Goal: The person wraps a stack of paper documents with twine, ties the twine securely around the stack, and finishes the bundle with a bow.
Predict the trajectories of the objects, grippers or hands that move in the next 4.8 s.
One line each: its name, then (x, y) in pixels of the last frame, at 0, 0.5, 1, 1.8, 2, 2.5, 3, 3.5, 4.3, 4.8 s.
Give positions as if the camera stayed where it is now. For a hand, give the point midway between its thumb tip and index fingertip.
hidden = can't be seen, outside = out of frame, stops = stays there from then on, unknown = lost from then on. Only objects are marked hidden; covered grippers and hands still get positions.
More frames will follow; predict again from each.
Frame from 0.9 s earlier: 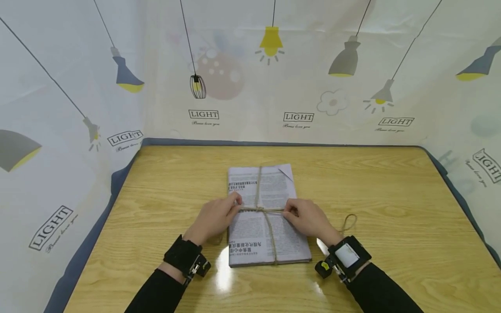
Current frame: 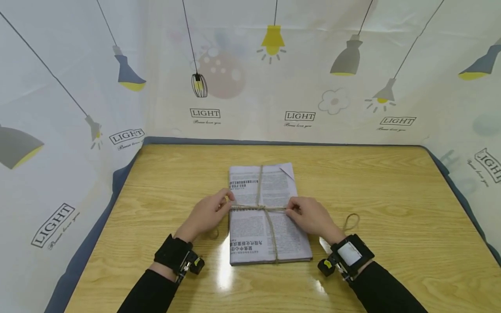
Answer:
left hand: (235, 200) (227, 200) (210, 185) (218, 168) (229, 163) (266, 166) (252, 172) (257, 195) (270, 187) (268, 188)
right hand: (285, 210) (293, 208) (295, 208) (292, 206) (288, 199) (262, 175) (278, 173) (287, 178) (285, 178) (297, 209)

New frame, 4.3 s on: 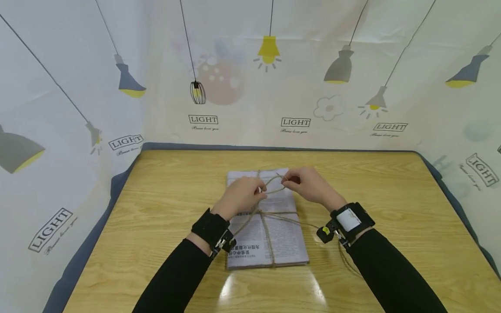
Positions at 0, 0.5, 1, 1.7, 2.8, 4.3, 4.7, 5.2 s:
left hand: (267, 192) (265, 192) (267, 193) (270, 193) (268, 191) (264, 195) (264, 196) (243, 183)
right hand: (282, 183) (294, 214) (306, 214) (304, 195) (264, 175) (281, 191) (274, 179) (279, 182)

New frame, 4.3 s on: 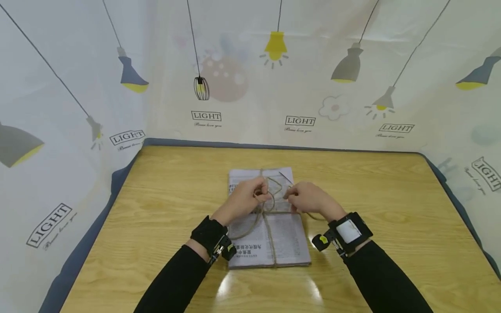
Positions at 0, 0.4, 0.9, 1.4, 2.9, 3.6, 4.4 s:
left hand: (267, 194) (267, 195) (246, 182) (231, 192) (230, 208) (233, 202) (287, 223)
right hand: (284, 191) (277, 178) (282, 181) (284, 180) (280, 180) (281, 179) (277, 175)

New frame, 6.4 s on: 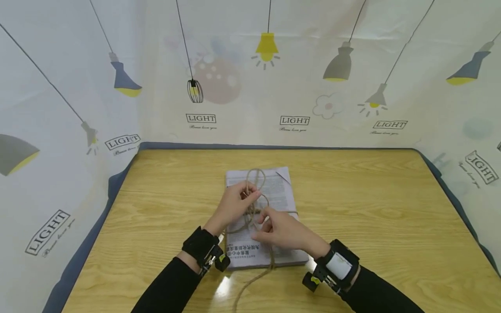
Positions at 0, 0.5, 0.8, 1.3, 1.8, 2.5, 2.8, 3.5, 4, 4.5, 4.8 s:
left hand: (259, 192) (252, 193) (250, 195) (245, 197) (245, 194) (246, 197) (245, 196) (249, 198) (247, 196) (243, 193) (234, 187)
right hand: (257, 224) (274, 215) (280, 208) (281, 207) (281, 212) (279, 208) (275, 210) (270, 211) (275, 223) (278, 216) (276, 215)

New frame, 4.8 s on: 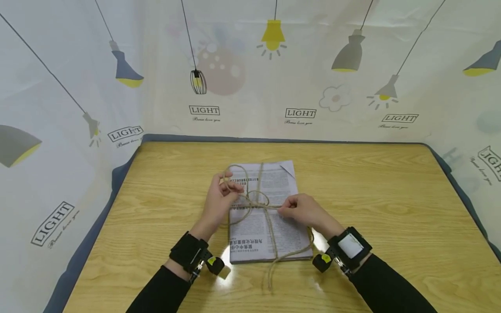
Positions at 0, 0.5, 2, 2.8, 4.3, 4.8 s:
left hand: (237, 180) (248, 187) (257, 195) (253, 190) (252, 180) (259, 188)
right hand: (280, 209) (282, 207) (262, 196) (265, 190) stops

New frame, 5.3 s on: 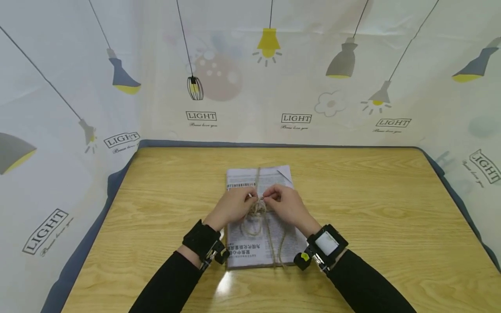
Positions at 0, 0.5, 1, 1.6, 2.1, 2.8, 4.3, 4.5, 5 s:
left hand: (258, 197) (258, 196) (260, 197) (249, 195) (244, 194) (245, 195) (226, 200) stops
right hand: (266, 194) (253, 220) (249, 225) (277, 207) (279, 200) (276, 200) (288, 196) (294, 195) (286, 202)

